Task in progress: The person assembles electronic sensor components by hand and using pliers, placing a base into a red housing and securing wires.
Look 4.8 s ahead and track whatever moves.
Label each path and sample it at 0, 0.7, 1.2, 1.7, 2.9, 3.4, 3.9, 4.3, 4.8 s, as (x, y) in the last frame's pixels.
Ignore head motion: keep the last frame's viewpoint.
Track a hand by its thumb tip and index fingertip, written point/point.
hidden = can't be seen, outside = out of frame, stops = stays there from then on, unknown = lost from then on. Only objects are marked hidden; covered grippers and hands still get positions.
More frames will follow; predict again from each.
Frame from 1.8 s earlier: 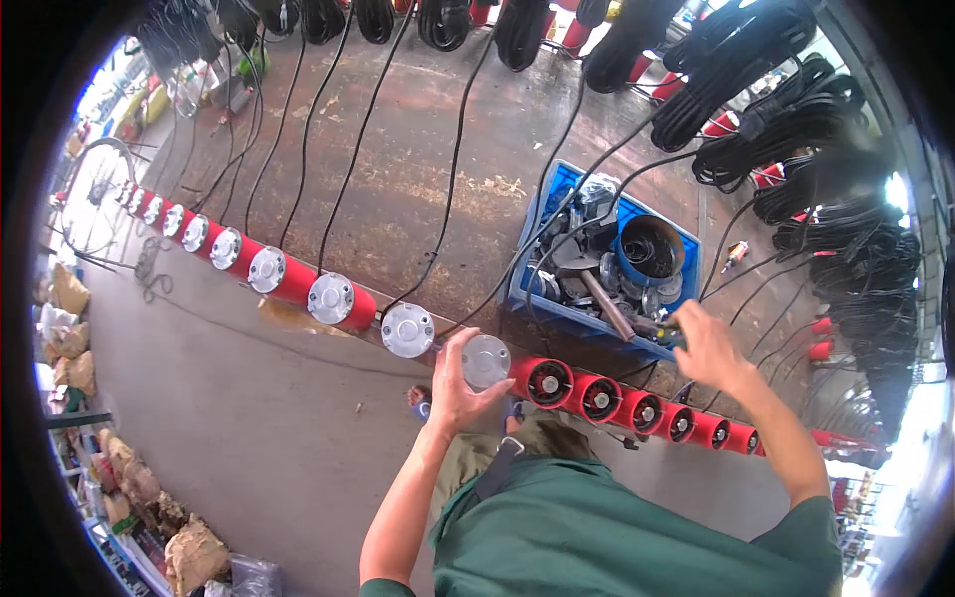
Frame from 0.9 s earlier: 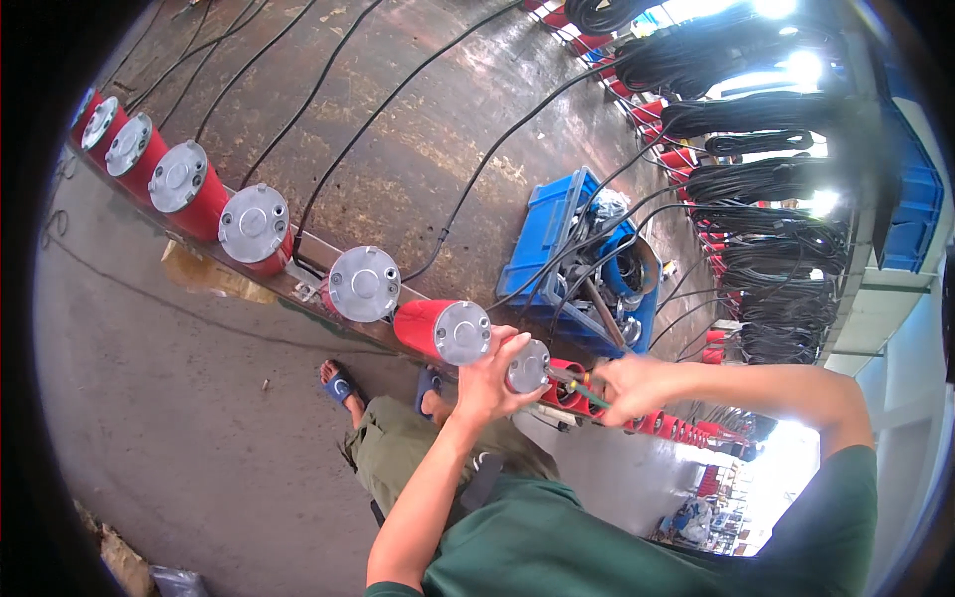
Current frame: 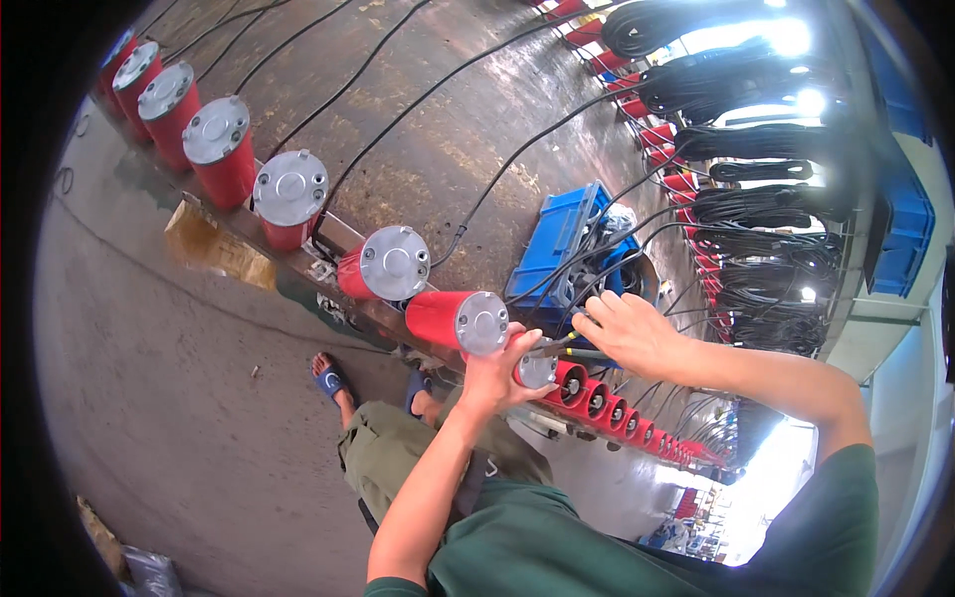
green-handled pliers: (575, 349) (570, 350) (562, 376) (563, 389) (620, 357) hidden hidden hidden hidden
round silver end cap: hidden hidden hidden hidden hidden hidden (594, 319) (664, 366) (639, 366)
left hand: (549, 385)/(537, 333) (552, 382)/(539, 332) (551, 383)/(539, 329) (547, 385)/(540, 332) (549, 317)/(552, 307) (541, 276)/(526, 269) (584, 337)/(599, 312) (663, 379)/(657, 333) (644, 393)/(632, 326)
right hand: (610, 341)/(588, 323) (611, 371)/(596, 349) (605, 403)/(596, 385) (586, 407)/(588, 383) (622, 333)/(631, 314) (611, 275)/(609, 276) (675, 290)/(672, 287) (677, 352)/(679, 346) (631, 374)/(633, 371)

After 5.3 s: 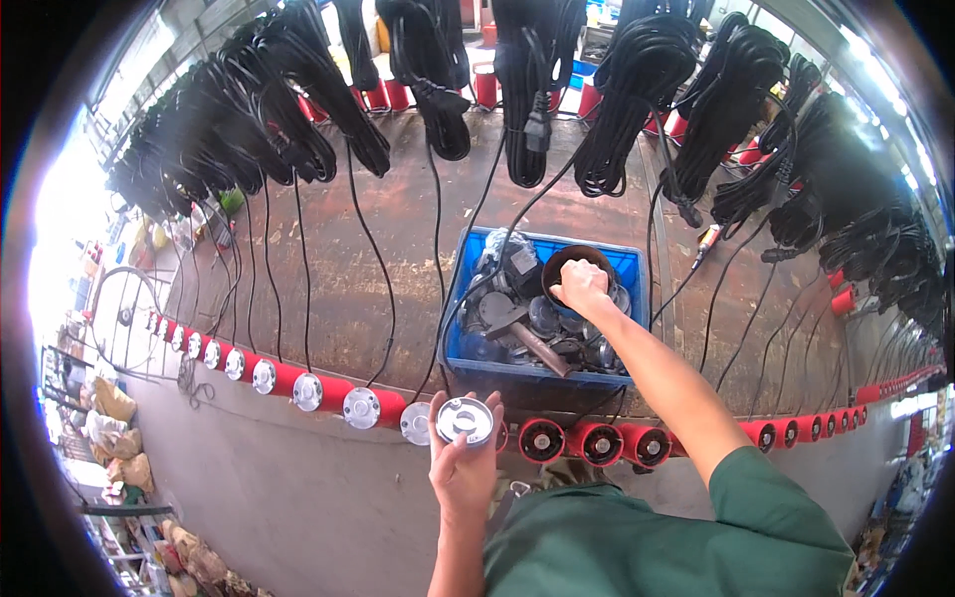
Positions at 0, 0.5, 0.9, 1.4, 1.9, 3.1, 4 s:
round silver end cap: (464, 422) (412, 475) (406, 469) (415, 471) (428, 470) (440, 469) (438, 470)
left hand: (459, 440)/(440, 393) (399, 487)/(392, 450) (392, 479)/(389, 444) (402, 478)/(397, 446) (416, 477)/(413, 443) (421, 471)/(425, 443) (422, 472)/(422, 443)
right hand: (554, 286)/(564, 281) (544, 340)/(548, 342) (498, 437)/(494, 423) (492, 446)/(484, 425) stops

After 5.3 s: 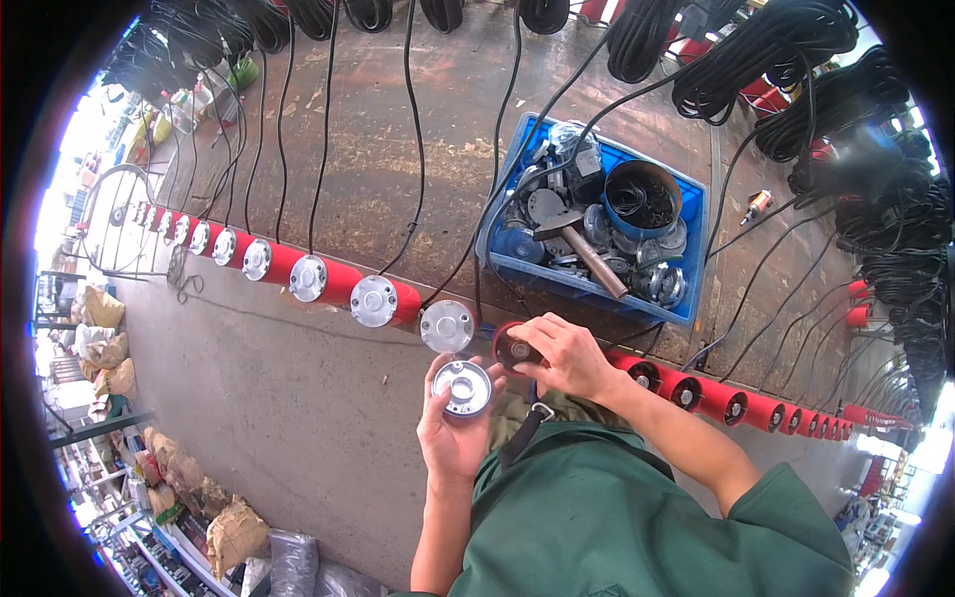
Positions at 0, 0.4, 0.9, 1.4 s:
round silver end cap: (461, 388) (464, 390) (466, 391) (520, 397)
left hand: (444, 389)/(445, 354) (445, 390)/(448, 356) (446, 390)/(450, 356) (510, 410)/(500, 383)
right hand: (522, 366)/(515, 336) (523, 365)/(517, 336) (521, 371)/(518, 337) (538, 413)/(540, 391)

